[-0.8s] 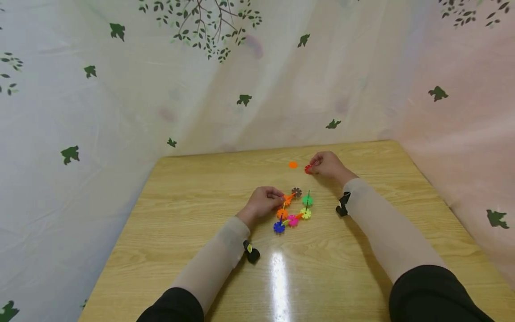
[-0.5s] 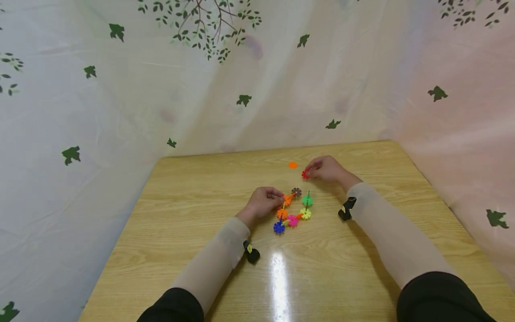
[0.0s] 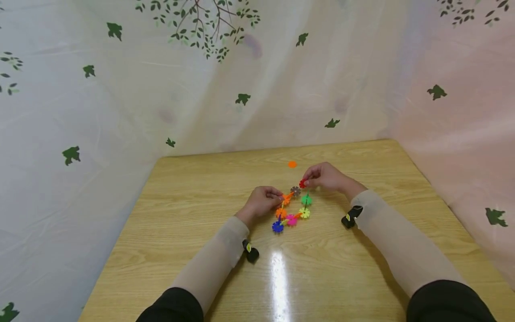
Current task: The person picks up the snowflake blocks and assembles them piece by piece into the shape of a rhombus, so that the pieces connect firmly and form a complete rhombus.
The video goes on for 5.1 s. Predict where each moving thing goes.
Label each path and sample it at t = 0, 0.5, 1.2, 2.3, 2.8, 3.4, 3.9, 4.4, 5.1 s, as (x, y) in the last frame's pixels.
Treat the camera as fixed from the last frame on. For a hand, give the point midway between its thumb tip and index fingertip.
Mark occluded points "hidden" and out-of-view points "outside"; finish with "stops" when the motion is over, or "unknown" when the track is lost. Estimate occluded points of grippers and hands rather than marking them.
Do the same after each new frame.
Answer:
orange snowflake block: (292, 165) (292, 165) (292, 165) (292, 165) (292, 163) (301, 173) (307, 177) (305, 184) (304, 188)
left hand: (284, 198) (283, 198) (283, 195) (284, 196) (285, 199) (291, 193) (300, 196) (297, 197) (296, 197)
right hand: (305, 182) (304, 185) (300, 184) (302, 172) (294, 163) (302, 173) (307, 177) (306, 181) (306, 184)

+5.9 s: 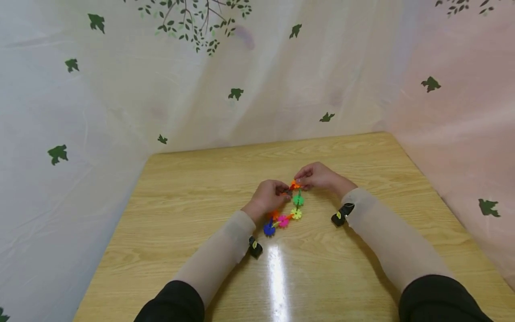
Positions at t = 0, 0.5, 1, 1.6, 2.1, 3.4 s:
orange snowflake block: (295, 185) (290, 187) (283, 190) (282, 192) (280, 191) (278, 189)
multicolored snowflake block assembly: (285, 211) (293, 215) (296, 217) (298, 218) (296, 218) (291, 216)
left hand: (291, 193) (288, 197) (279, 189) (282, 192) (282, 191) (278, 185)
right hand: (298, 180) (298, 196) (292, 197) (291, 197) (289, 196) (284, 193)

